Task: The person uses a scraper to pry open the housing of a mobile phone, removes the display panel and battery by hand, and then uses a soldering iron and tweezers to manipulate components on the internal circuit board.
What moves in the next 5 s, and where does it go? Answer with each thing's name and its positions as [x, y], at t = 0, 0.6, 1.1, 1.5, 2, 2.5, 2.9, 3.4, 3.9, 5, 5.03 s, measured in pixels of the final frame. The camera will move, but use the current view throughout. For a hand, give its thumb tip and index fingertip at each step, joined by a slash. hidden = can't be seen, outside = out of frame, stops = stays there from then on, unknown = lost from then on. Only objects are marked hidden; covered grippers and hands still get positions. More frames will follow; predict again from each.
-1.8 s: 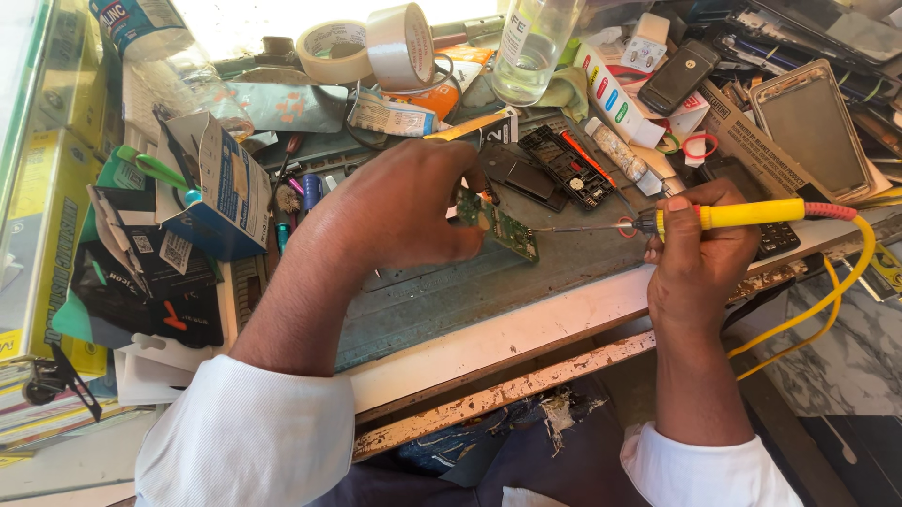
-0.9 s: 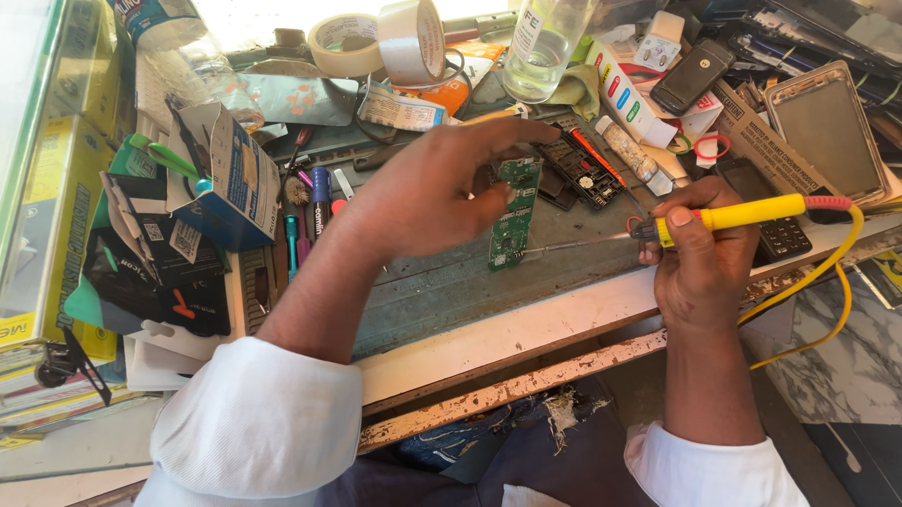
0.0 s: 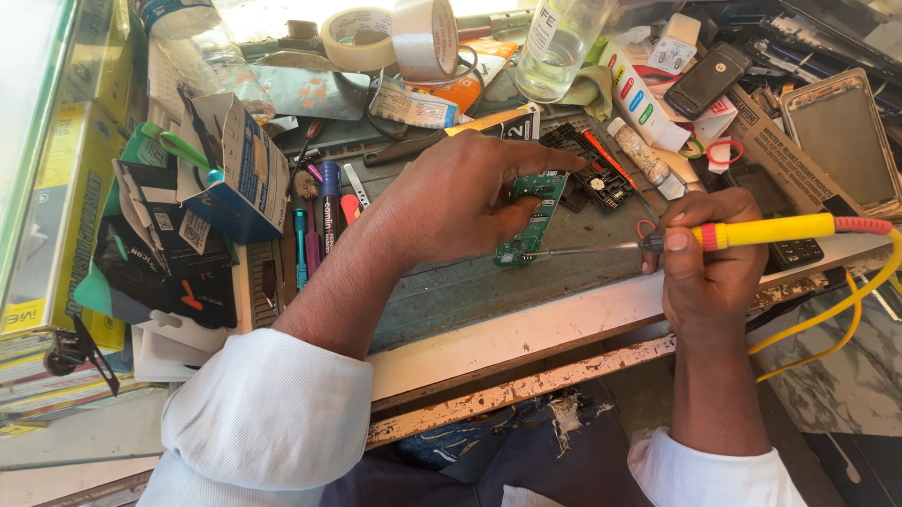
left hand: [532, 215]/[591, 162] [533, 213]/[589, 155] [532, 209]/[583, 153] [531, 211]/[581, 152] [526, 208]/[576, 152] [525, 209]/[575, 153] [524, 209]/[572, 152] [522, 206]/[571, 150] [522, 208]/[571, 154] [518, 203]/[555, 155] [518, 203]/[555, 156]

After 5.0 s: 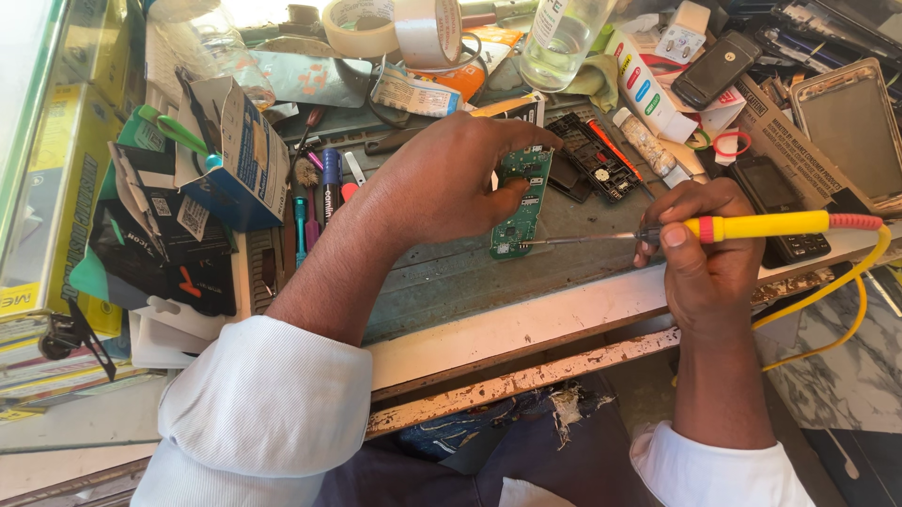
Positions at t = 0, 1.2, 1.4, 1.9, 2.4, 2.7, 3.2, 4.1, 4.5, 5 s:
yellow soldering iron: [706, 228] [710, 243] [705, 242] [701, 244] [705, 242] [703, 244] [703, 243] [721, 242] [708, 241] [706, 236]
right hand: [668, 229]/[676, 219] [668, 251]/[676, 228] [667, 253]/[669, 230] [665, 251]/[668, 234] [664, 247]/[669, 230] [663, 250]/[666, 233] [661, 249]/[666, 232] [680, 246]/[683, 231] [668, 245]/[672, 230] [665, 240]/[672, 227]

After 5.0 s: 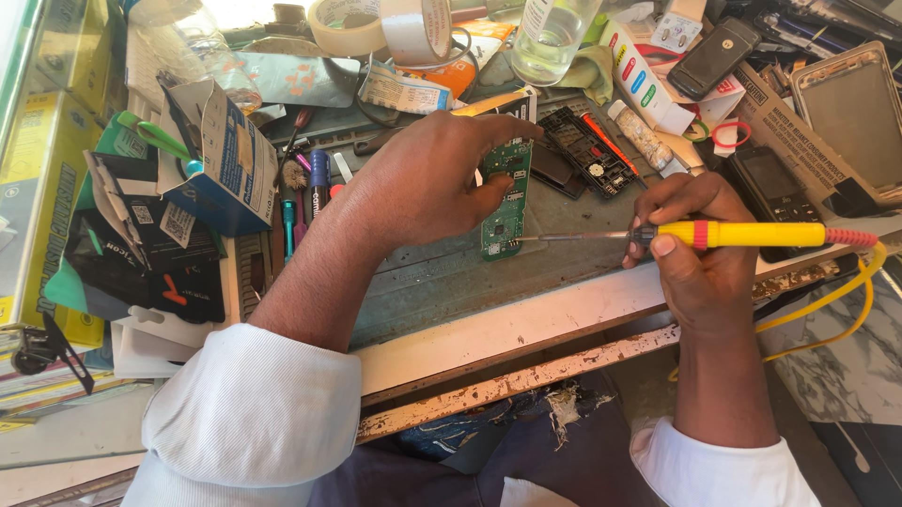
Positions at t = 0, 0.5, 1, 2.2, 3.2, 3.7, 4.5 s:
right hand: [658, 239]/[665, 224] [656, 233]/[668, 219] [647, 236]/[658, 222] [662, 214]/[668, 213] [662, 217]/[670, 214] [649, 237]/[664, 224] [651, 250]/[661, 238]

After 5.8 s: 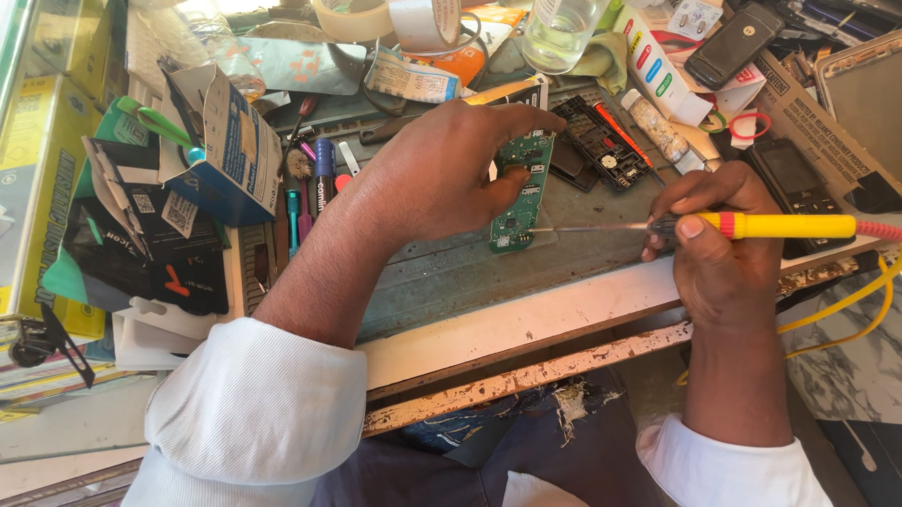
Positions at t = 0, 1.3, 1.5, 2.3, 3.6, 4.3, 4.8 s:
green phone circuit board: [520, 192] [517, 191] [518, 191] [517, 191] [505, 228] [511, 230] [511, 236]
yellow soldering iron: [727, 224] [710, 215] [709, 218] [716, 221] [768, 218] [721, 253] [719, 260]
left hand: [518, 180]/[558, 123] [516, 176]/[549, 117] [514, 176]/[547, 118] [511, 175]/[543, 116] [484, 278]/[496, 210] [498, 270]/[493, 219] [500, 280]/[495, 225]
right hand: [686, 224]/[690, 213] [673, 210]/[678, 207] [668, 213]/[674, 210] [682, 213]/[685, 210] [738, 202]/[735, 199] [684, 233]/[682, 234] [683, 235]/[679, 242]

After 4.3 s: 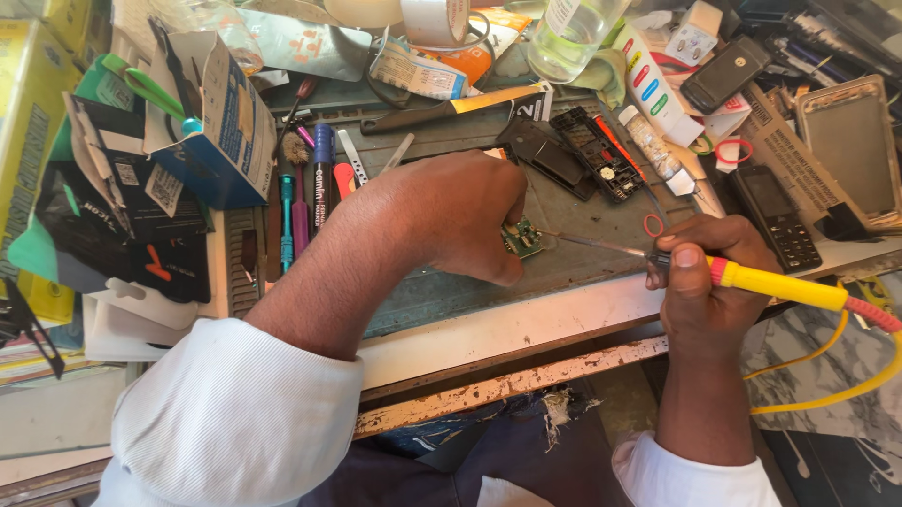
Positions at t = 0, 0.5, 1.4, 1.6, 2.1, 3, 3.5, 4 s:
yellow soldering iron: [717, 270] [715, 277] [712, 286] stops

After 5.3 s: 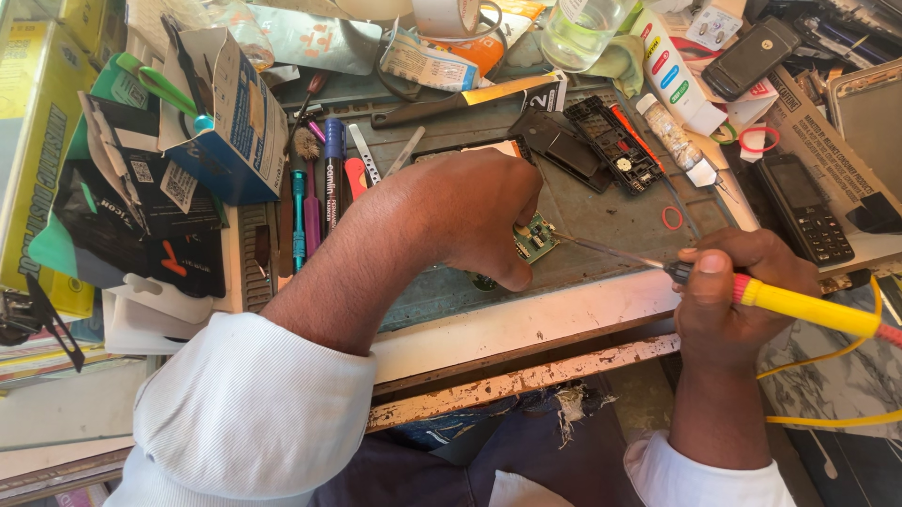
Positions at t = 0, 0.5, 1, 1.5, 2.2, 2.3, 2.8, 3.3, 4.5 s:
yellow soldering iron: [738, 287] [743, 283] [742, 276] [741, 275] [746, 245] [746, 238] [747, 232] [748, 241] [744, 242]
right hand: [712, 254]/[700, 265] [719, 250]/[703, 262] [714, 246]/[701, 257] [710, 243]/[696, 257] [701, 243]/[723, 229] [699, 244]/[718, 226] [696, 242]/[707, 218] [695, 239]/[706, 225] [695, 238]/[693, 227]

